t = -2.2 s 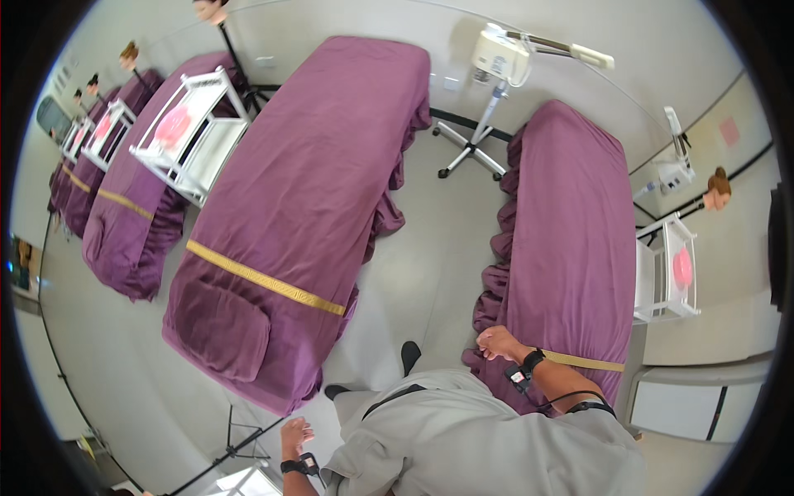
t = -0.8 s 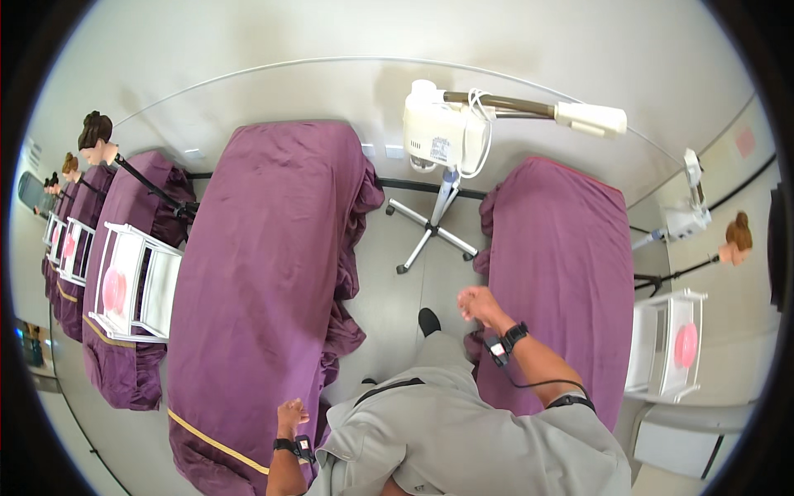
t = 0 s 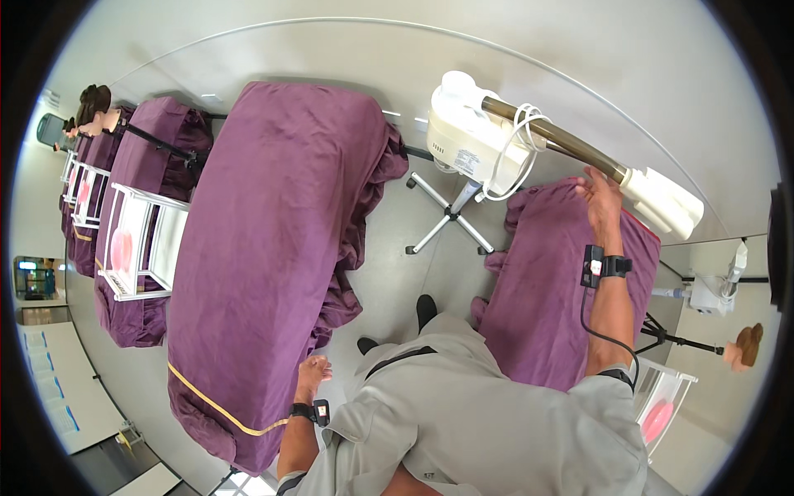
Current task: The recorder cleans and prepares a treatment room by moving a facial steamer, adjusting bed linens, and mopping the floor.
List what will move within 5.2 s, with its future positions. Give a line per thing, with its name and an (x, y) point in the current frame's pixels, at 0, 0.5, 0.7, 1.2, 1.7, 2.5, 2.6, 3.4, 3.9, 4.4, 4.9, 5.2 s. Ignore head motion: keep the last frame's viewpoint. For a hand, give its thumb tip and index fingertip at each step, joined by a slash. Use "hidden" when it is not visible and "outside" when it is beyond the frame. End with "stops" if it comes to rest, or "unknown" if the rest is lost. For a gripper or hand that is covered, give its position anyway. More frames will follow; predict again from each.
white facial steamer on wheeled stand: (481, 140) (477, 141) (476, 142) (474, 140) (473, 145) (481, 156) (479, 153) (498, 194) (514, 209) (482, 175) (477, 207) (474, 236)
left hand: (324, 358)/(327, 360) (327, 370)/(330, 374) (327, 364)/(330, 368) (331, 364)/(334, 368) (340, 366)/(343, 368) (323, 351)/(325, 355) (316, 353)/(317, 356) (491, 288)/(506, 240) (516, 256)/(516, 218) (523, 172)/(541, 206) (523, 216)/(533, 235) (507, 248)/(516, 257)
right hand: (594, 168)/(590, 166) (582, 151)/(577, 147) (582, 149)/(575, 147) (569, 146)/(564, 145) (560, 157)/(556, 153) (560, 183)/(557, 179) (561, 188)/(558, 183) (609, 368)/(602, 349) (636, 423)/(629, 382) (594, 422)/(604, 405) (530, 480)/(551, 460) outside/(513, 486)

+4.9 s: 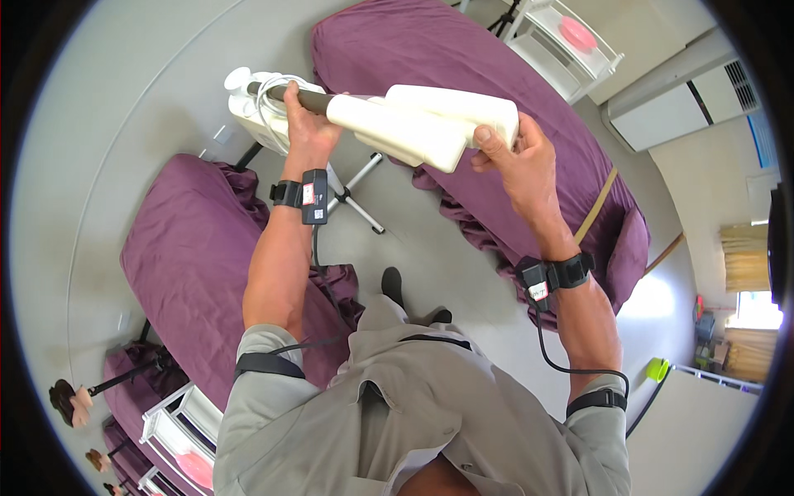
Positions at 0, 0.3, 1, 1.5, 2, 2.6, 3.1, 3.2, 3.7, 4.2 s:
white facial steamer on wheeled stand: (273, 112) (296, 125) (407, 272) (430, 317) (539, 394) (563, 411) (589, 429) (598, 432) (609, 441) (612, 445)
left hand: (293, 82)/(321, 85) (302, 100)/(325, 102) (386, 209)/(404, 196) (455, 275)/(471, 263) (537, 356)/(540, 328) (590, 382)/(585, 363) (604, 405)/(598, 385) (603, 408)/(596, 388) (614, 423)/(606, 404) (624, 430)/(620, 413)
right hand: (479, 125)/(490, 118) (494, 182)/(504, 160) (583, 323)/(589, 284) (599, 375)/(612, 338) (629, 399)/(640, 367) (640, 410)/(646, 386) (650, 401)/(653, 382) (654, 401)/(656, 385) (664, 399)/(666, 386) (670, 392)/(670, 382)

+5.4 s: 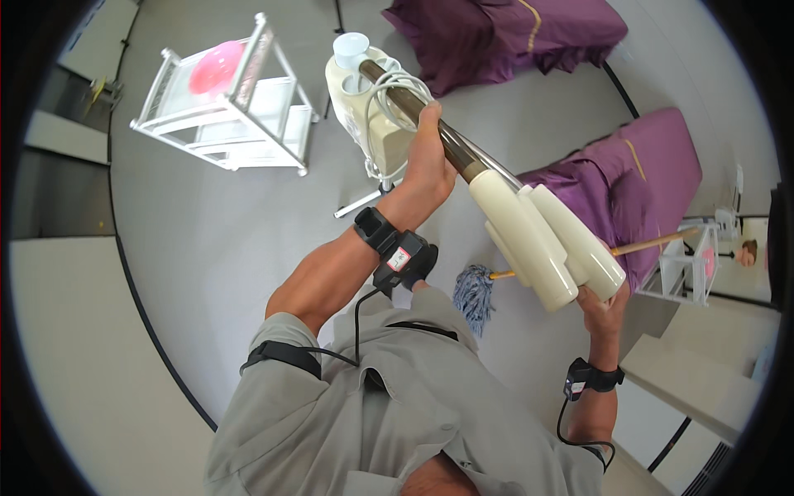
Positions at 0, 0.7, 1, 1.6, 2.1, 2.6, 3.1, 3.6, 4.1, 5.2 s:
white facial steamer on wheeled stand: (378, 109) (244, 243) (226, 312) (219, 337) (227, 324) (245, 315) stops
left hand: (433, 106)/(451, 119) (270, 214)/(299, 201) (230, 269)/(244, 250) (207, 307)/(222, 278) (229, 310)/(249, 282) (393, 252)/(392, 255) (446, 200)/(436, 208) (471, 129)/(462, 136) (470, 83)/(463, 89) (553, 45)/(549, 47)
right hand: (576, 287)/(590, 243) (510, 268)/(498, 212) (455, 232)/(423, 186) (423, 188)/(406, 157) (535, 296)/(537, 300) (527, 320)/(524, 321) (540, 291)/(536, 291) (560, 250)/(555, 253) (574, 187)/(571, 190) (619, 122)/(617, 122)

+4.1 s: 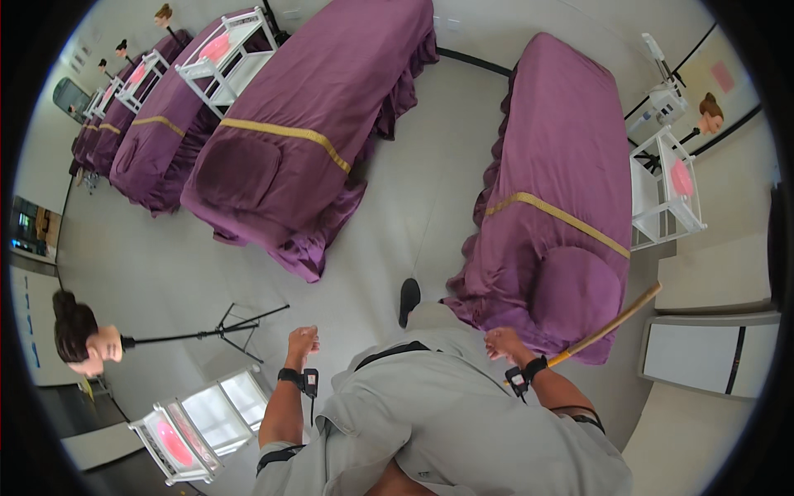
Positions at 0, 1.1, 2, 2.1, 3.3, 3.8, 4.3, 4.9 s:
purple ruffled bed cover with gold stripe: (316, 112) (316, 112) (316, 112) (316, 112) (353, 114) (358, 100) (350, 115) (342, 103)
left hand: (317, 328)/(318, 333) (361, 140)/(359, 148) (399, 135)/(390, 143) (400, 135)/(391, 144) (426, 100)/(425, 107) (417, 122)/(431, 127) (397, 146)/(406, 150) (415, 211)/(415, 222)
right hand: (484, 339)/(484, 342) (496, 174)/(495, 176) (504, 145)/(504, 151) (504, 147)/(504, 153) (436, 88)/(427, 95) (429, 56)/(424, 66) (434, 27)/(435, 35) (423, 49)/(423, 53)

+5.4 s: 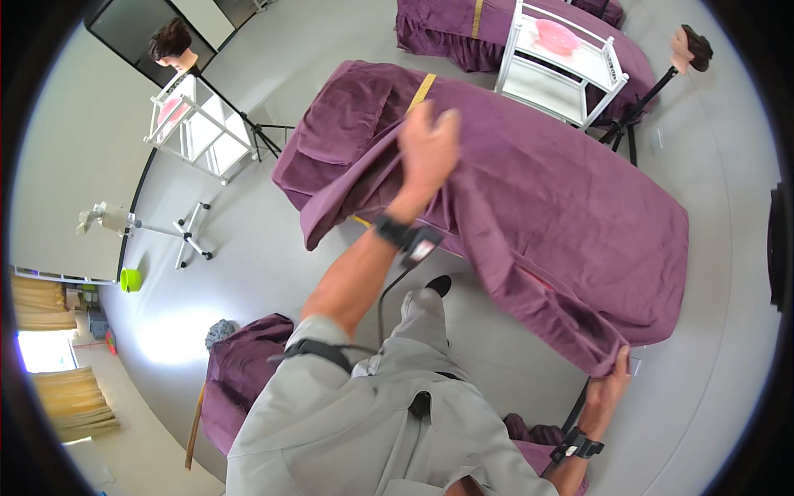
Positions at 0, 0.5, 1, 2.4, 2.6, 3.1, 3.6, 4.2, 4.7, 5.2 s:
purple ruffled bed cover with gold stripe: (509, 205) (511, 186) (507, 177) (490, 178) (511, 171) (591, 200) (622, 245) (615, 258) (620, 259) (623, 243)
left hand: (450, 119)/(436, 118) (478, 153)/(467, 148) (386, 218)/(379, 223) (405, 173)/(389, 172) (405, 163)/(388, 158) (597, 261)/(618, 239) (601, 256)/(604, 258) (595, 253)/(584, 249) (579, 242)/(570, 239) (531, 200)/(530, 205)
right hand: (624, 346)/(615, 336) (641, 294)/(633, 293) (643, 234)/(632, 237) (647, 250)/(639, 249) (639, 244)/(630, 247) (618, 238)/(608, 241) (603, 287)/(593, 279) (561, 323)/(554, 324) (572, 372)/(570, 370) (658, 236)/(654, 235)

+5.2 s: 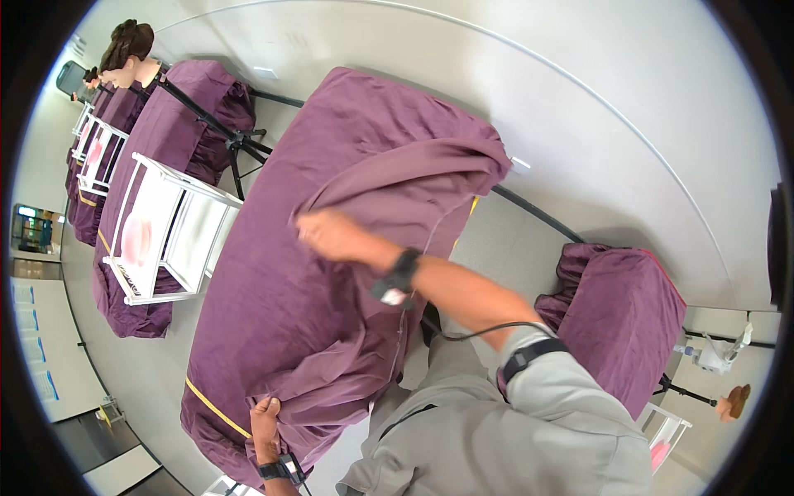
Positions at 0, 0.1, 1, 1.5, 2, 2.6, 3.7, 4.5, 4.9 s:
purple ruffled bed cover with gold stripe: (329, 267) (329, 251) (343, 231) (347, 222) (347, 228) (339, 244) (357, 303) stops
left hand: (279, 402)/(284, 405) (275, 396)/(280, 398) (318, 322)/(299, 310) (345, 314)/(323, 305) (309, 316)/(303, 325) (305, 308)/(290, 300) (426, 412)/(421, 406) (474, 390)/(469, 389) (497, 361)/(491, 360)
right hand: (313, 239)/(316, 234) (299, 277)/(297, 260) (498, 170)/(489, 180) (509, 143)/(508, 154) (426, 165)/(427, 161) (493, 360)/(492, 363) (523, 473)/(529, 471) (553, 458)/(563, 455) (549, 464)/(563, 460)

